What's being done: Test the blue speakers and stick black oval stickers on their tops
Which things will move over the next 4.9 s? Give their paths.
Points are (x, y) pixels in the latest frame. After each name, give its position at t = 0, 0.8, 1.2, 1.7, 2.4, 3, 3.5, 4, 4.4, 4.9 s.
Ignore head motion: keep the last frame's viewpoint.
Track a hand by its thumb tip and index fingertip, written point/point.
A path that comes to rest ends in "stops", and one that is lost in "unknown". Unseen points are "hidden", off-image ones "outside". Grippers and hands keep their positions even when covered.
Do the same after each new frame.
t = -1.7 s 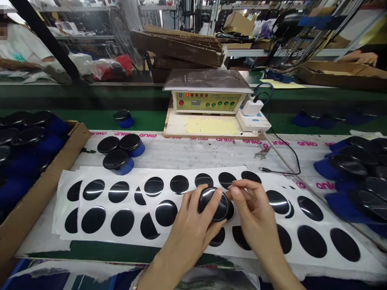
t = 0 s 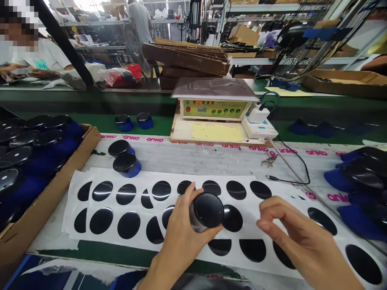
blue speaker with black top: (207, 211) (208, 212) (206, 211) (206, 211) (209, 208) (145, 120) stops
blue speaker with black top: (120, 150) (120, 150) (120, 150) (120, 150) (120, 150) (165, 179) (218, 214) (216, 213) stops
black oval sticker: (232, 217) (242, 220) (209, 209) (209, 209) (209, 201) hidden hidden hidden hidden hidden
black oval sticker: (236, 190) (236, 190) (236, 190) (236, 190) (236, 190) (236, 190) (238, 192) (273, 190) (217, 210) (215, 211)
left hand: (214, 225)/(192, 182) (210, 223)/(203, 190) (213, 223)/(203, 191) (214, 222)/(204, 190) (212, 216)/(225, 195) unknown
right hand: (261, 220)/(268, 231) (254, 204)/(259, 217) (220, 198)/(225, 211) (218, 197)/(224, 210) (246, 190)/(248, 185) (258, 193)/(255, 187) (246, 197)/(233, 195) (284, 191)/(286, 194) (229, 197)/(234, 211) (226, 198)/(230, 211)

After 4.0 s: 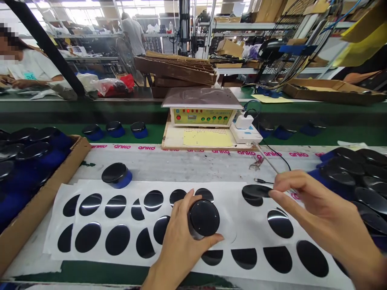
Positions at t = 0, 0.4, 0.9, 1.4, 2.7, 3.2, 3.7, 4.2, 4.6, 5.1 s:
blue speaker with black top: (203, 219) (202, 218) (200, 218) (200, 216) (163, 130) stops
blue speaker with black top: (117, 175) (117, 175) (117, 175) (117, 175) (117, 175) (217, 222) (217, 223) (216, 222) (216, 224) (222, 223)
black oval sticker: (256, 193) (206, 216) (206, 218) (205, 217) hidden hidden hidden hidden hidden hidden
black oval sticker: (280, 223) (280, 223) (280, 223) (280, 223) (280, 223) (283, 229) (286, 234) (288, 236) (288, 229) (268, 226)
right hand: (262, 194)/(265, 196) (215, 202)/(220, 216) (213, 204)/(217, 216) (212, 204)/(218, 216) (318, 236)/(293, 216) (297, 235)/(278, 228) (299, 251)/(278, 240) (289, 245)/(271, 232) (301, 243)/(288, 240) unknown

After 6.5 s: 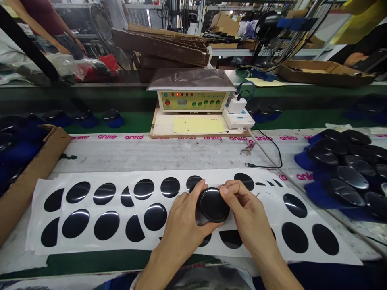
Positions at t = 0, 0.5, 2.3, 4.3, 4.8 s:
blue speaker with black top: (212, 206) (212, 206) (106, 107) stops
left hand: (216, 219)/(204, 180) (217, 218)/(205, 180) (179, 132)/(178, 118) (357, 202)/outside outside/(367, 156)
right hand: (223, 187)/(226, 199) (223, 189)/(225, 199) (351, 164)/(338, 156) unknown

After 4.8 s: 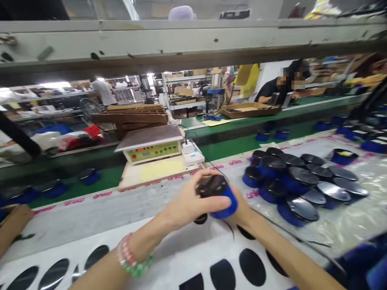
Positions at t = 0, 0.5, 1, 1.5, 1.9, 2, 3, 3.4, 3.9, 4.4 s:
blue speaker with black top: (216, 196) (153, 209) (154, 217) (153, 218) (154, 212) (156, 213) (143, 195) (139, 196) stops
blue speaker with black top: hidden hidden hidden hidden hidden hidden hidden (273, 165) (184, 208) (171, 213)
black charging cable: hidden (144, 214) (153, 208) (153, 212) (156, 212) (157, 213) (189, 227) (196, 219) (207, 205) (173, 214)
left hand: (231, 205)/(221, 180) (135, 198)/(150, 197) (141, 205)/(150, 202) (151, 217)/(140, 204) (147, 225)/(153, 216) (145, 226)/(156, 218) (151, 193)/(143, 175) (285, 177)/(271, 150) (176, 188)/(191, 185) (163, 199)/(169, 190)
right hand: (212, 180)/(214, 183) (159, 210)/(154, 217) (165, 210)/(160, 214) (165, 215)/(161, 217) (164, 216)/(158, 219) (165, 216)/(159, 221) (190, 230)/(189, 233) (189, 270)/(198, 267) (214, 211)/(209, 216) (185, 215)/(186, 232)

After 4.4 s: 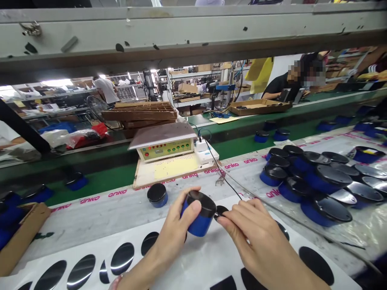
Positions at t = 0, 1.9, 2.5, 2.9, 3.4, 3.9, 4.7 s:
blue speaker with black top: (199, 213) (175, 189) stops
blue speaker with black top: hidden hidden (215, 206) (205, 203) (215, 210) (210, 215) (194, 185)
black charging cable: (219, 217) (255, 209) (242, 207) (229, 207) (225, 201) (232, 216) (261, 193)
right hand: (224, 216)/(227, 234) (232, 226)/(226, 226) (248, 212)/(240, 212) (232, 211)/(223, 206) (229, 225)/(217, 211) (229, 224)/(219, 221) (256, 229)/(238, 216)

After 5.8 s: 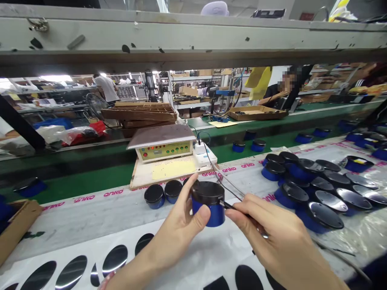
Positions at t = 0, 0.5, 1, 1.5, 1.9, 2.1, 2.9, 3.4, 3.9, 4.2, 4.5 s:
blue speaker with black top: (208, 203) (209, 203) (216, 211) (213, 207) (212, 183) (209, 183) stops
blue speaker with black top: hidden hidden hidden hidden hidden hidden (271, 168) (239, 207) (239, 214) (241, 221) (234, 217)
black charging cable: (228, 205) (230, 210) (232, 211) (245, 216) (247, 203) (242, 211) (294, 196) (267, 215) (256, 213) (226, 189) (229, 192)
left hand: (210, 207)/(200, 174) (223, 232)/(214, 189) (216, 232)/(231, 227) (211, 219)/(212, 186) (215, 190)/(211, 175) (232, 176)/(220, 152) (284, 164)/(273, 159) (254, 225)/(238, 183) (245, 240)/(261, 221) (236, 235)/(254, 241) (232, 232)/(247, 239)
right hand: (233, 211)/(234, 222) (228, 216)/(223, 224) (232, 230)/(226, 234) (254, 227)/(246, 224) (248, 207)/(243, 204) (245, 211)/(239, 210) (295, 201)/(283, 200) (273, 220)/(279, 240) (253, 230)/(244, 230) (256, 237)/(243, 230) (251, 234)/(242, 231)

